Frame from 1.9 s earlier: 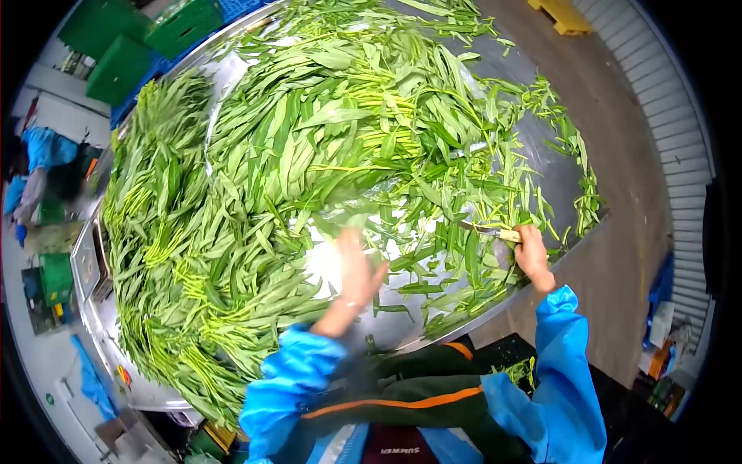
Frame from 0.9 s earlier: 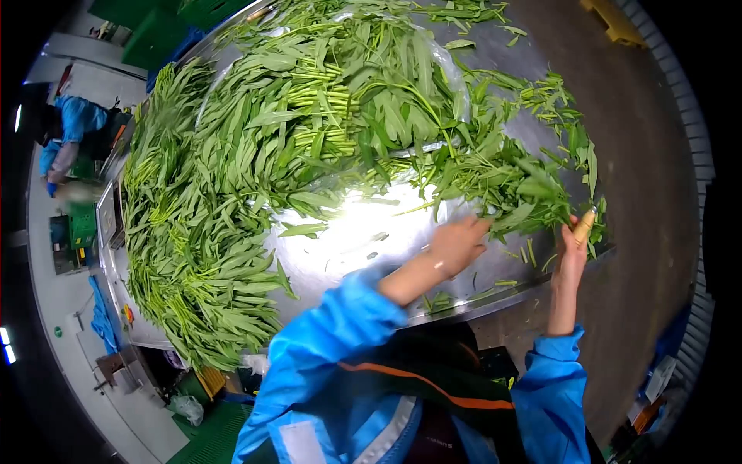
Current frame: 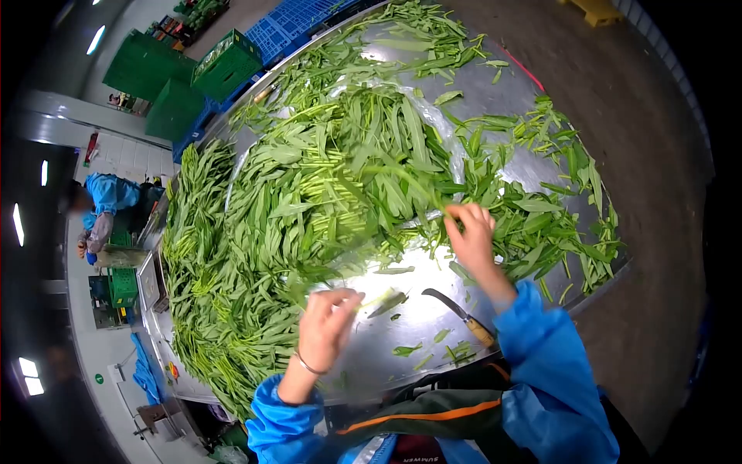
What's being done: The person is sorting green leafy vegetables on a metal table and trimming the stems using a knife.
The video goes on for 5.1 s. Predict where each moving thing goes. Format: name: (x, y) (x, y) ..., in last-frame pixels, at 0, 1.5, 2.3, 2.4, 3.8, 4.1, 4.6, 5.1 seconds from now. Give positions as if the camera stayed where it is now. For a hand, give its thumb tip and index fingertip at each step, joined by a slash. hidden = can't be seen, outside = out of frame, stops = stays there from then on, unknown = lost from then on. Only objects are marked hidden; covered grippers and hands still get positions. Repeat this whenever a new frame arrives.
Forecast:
bunch of water spinach: hidden (299, 159) (297, 136) (298, 135) (167, 198) (129, 285) (185, 339) (246, 364)
left hand: (352, 310)/(362, 291) (333, 251)/(327, 194) (310, 166)/(300, 129) (302, 155)/(291, 136) (163, 217)/(149, 205) (107, 303)/(90, 285) (169, 357)/(155, 321) (249, 380)/(244, 340)
right hand: (446, 225)/(446, 215) (463, 331)/(462, 306) (473, 316)/(470, 298) (472, 315)/(470, 297) (475, 314)/(472, 299) (476, 315)/(474, 300) (225, 335)/(212, 323) (266, 356)/(259, 278)

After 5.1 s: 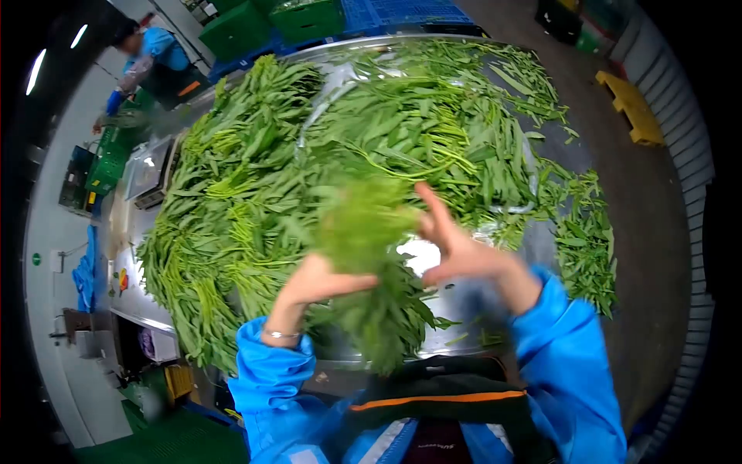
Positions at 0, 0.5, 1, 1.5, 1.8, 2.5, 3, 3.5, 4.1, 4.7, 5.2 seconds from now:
curved knife with wooden handle: (509, 289) (509, 289) (509, 289) (508, 286) (549, 291) (531, 274) (537, 272) (522, 278) (541, 268) stops
bunch of water spinach: (371, 261) (499, 288) (517, 293) (498, 294) (498, 290) (510, 297) (494, 274) (516, 238) (546, 286) (585, 307) (566, 285)
left hand: (369, 284)/(372, 232) (487, 323)/(479, 267) (505, 310)/(497, 261) (512, 294)/(508, 277) (512, 281)/(506, 273) (526, 284)/(523, 281) (504, 274)/(509, 250) (501, 249)/(521, 233) (554, 274)/(557, 243) (601, 334)/(613, 300) (583, 267)/(585, 226)
right hand: (417, 253)/(430, 171) (503, 276)/(517, 245) (520, 281)/(541, 253) (513, 307)/(521, 293) (537, 308)/(546, 300) (533, 284)/(540, 276) (539, 282)/(546, 277) (530, 285)/(534, 281) (550, 318)/(575, 242) (568, 315)/(589, 265) (551, 290)/(586, 258)

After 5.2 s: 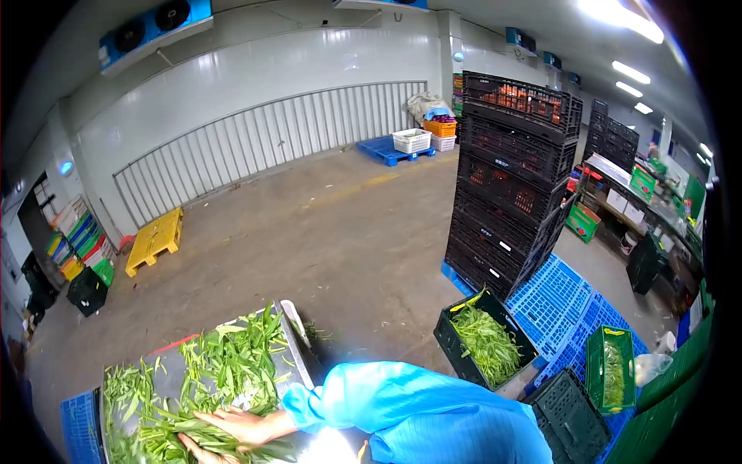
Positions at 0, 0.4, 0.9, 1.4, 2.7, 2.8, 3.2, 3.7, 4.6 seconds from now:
bunch of water spinach: (220, 438) (217, 438) (257, 437) (253, 447) (229, 426) (218, 423) (205, 445) (200, 439) (208, 439)
left hand: (198, 436)/(181, 426) outside outside outside outside outside outside outside outside
right hand: (230, 447)/(202, 418) (245, 418)/(201, 408) (263, 424)/(235, 416) (263, 427)/(233, 424) (250, 417)/(226, 416) (242, 412)/(215, 412) (208, 409)/(172, 427) (214, 417)/(170, 412) (222, 419)/(180, 407)

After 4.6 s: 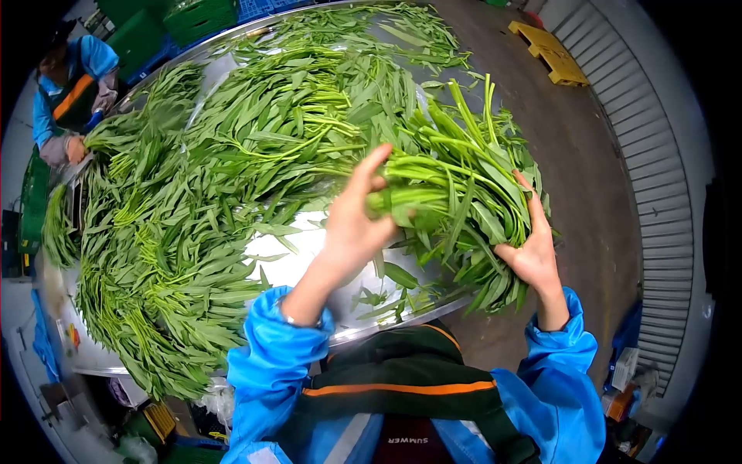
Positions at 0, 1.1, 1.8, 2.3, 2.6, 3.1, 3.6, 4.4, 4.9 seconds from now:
bunch of water spinach: (464, 203) (466, 208) (472, 199) (462, 213) (442, 214) (467, 232) (468, 249) (475, 197) (448, 216)
left hand: (392, 200)/(365, 156) (384, 195)/(390, 173) (395, 214)/(398, 187) (268, 180)/(269, 171) (368, 203)/(334, 170) (292, 165)/(291, 145) (283, 188)/(281, 148) (318, 222)/(313, 201) (377, 232)/(377, 211)
right hand: (502, 240)/(518, 171) (489, 243)/(510, 177) (491, 251)/(511, 193) (481, 256)/(494, 197) (465, 261)/(469, 211) (494, 289)/(466, 245) (501, 284)/(487, 227) (536, 214)/(516, 162) (517, 233)/(484, 178)

